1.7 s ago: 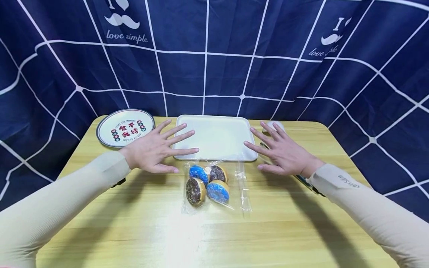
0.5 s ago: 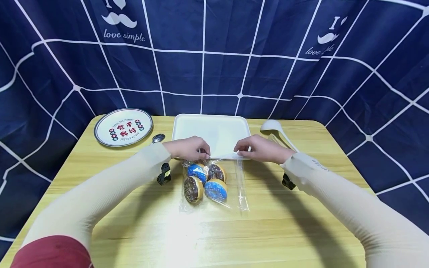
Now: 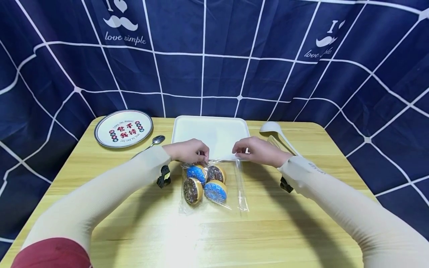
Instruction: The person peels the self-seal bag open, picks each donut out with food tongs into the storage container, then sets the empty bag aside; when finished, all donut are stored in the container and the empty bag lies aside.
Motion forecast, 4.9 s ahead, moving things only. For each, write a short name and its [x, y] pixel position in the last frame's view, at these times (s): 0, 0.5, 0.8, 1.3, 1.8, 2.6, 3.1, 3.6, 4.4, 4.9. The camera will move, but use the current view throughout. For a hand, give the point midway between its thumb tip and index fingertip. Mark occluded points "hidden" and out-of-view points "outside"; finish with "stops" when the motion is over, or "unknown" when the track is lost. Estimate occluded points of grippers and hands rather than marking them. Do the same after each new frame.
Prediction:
right hand: [242, 156] [242, 157] [242, 156] [242, 154] [242, 153] [247, 151] [245, 161] [251, 161] [253, 159] [251, 172]

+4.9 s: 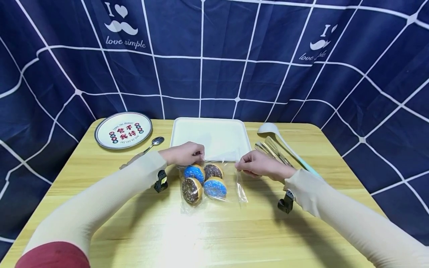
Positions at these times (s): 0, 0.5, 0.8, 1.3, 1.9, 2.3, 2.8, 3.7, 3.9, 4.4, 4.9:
left hand: [207, 158] [206, 158] [206, 158] [207, 157] [202, 160] stops
right hand: [248, 171] [250, 171] [255, 174] [259, 175] [254, 180] [252, 178] [253, 178] [258, 180] [257, 180] [256, 185] [266, 192]

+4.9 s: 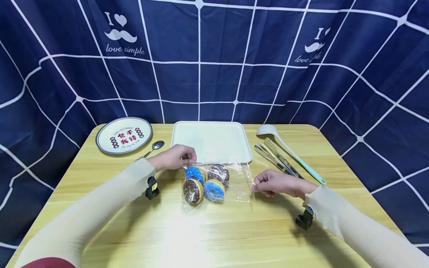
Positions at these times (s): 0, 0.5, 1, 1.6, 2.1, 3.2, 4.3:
right hand: [265, 192] [263, 192] [260, 180] [246, 179] [246, 179] [247, 179] [251, 179]

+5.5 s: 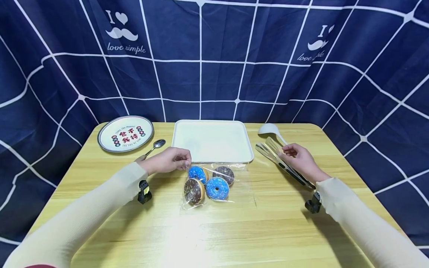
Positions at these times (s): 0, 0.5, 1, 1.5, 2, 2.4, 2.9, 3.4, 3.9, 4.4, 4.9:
metal food tongs: [282, 162] [282, 161] [282, 156] [285, 161] [271, 181] [262, 186] [256, 184] [261, 183] [274, 182] [291, 177] [283, 155]
blue frosted donut: [217, 188] [217, 188] [217, 188] [217, 188] [217, 188] [217, 188] [217, 188] [219, 186] [232, 176] [247, 165] [244, 140]
right hand: [287, 153] [287, 161] [286, 156] [290, 165] [278, 182] [267, 187] [262, 189] [265, 188] [279, 184] [295, 178] [286, 156]

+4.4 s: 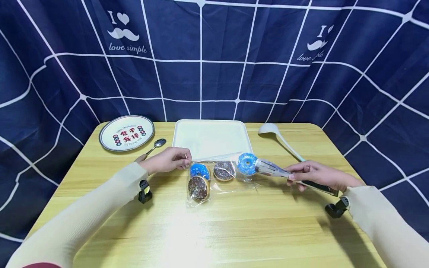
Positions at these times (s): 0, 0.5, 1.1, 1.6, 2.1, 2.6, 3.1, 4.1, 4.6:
metal food tongs: [290, 176] [283, 155] [242, 135] [224, 135] [222, 137] [236, 131] [267, 144] [269, 170] [261, 170]
blue frosted donut: [247, 164] [244, 139] [210, 124] [195, 127] stops
right hand: [294, 177] [285, 155] [247, 138] [229, 137] [226, 138] [240, 132] [270, 143] [276, 173] [267, 173]

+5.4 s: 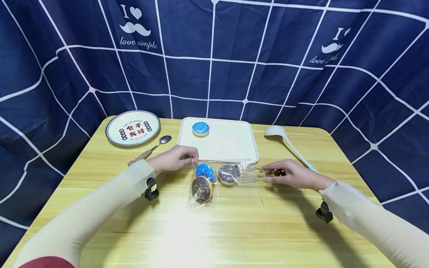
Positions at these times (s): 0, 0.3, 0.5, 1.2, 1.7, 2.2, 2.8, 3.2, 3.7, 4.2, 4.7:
metal food tongs: [265, 173] [271, 173] [280, 171] [297, 146] [264, 132] [254, 134] [253, 135] [260, 135] [275, 146] [293, 166] [278, 177]
chocolate sprinkled donut: [229, 174] [233, 174] [241, 168] [262, 134] [235, 125] [227, 129] stops
right hand: [271, 175] [278, 175] [286, 174] [304, 147] [271, 134] [261, 136] [261, 137] [266, 137] [279, 147] [298, 167] [284, 179]

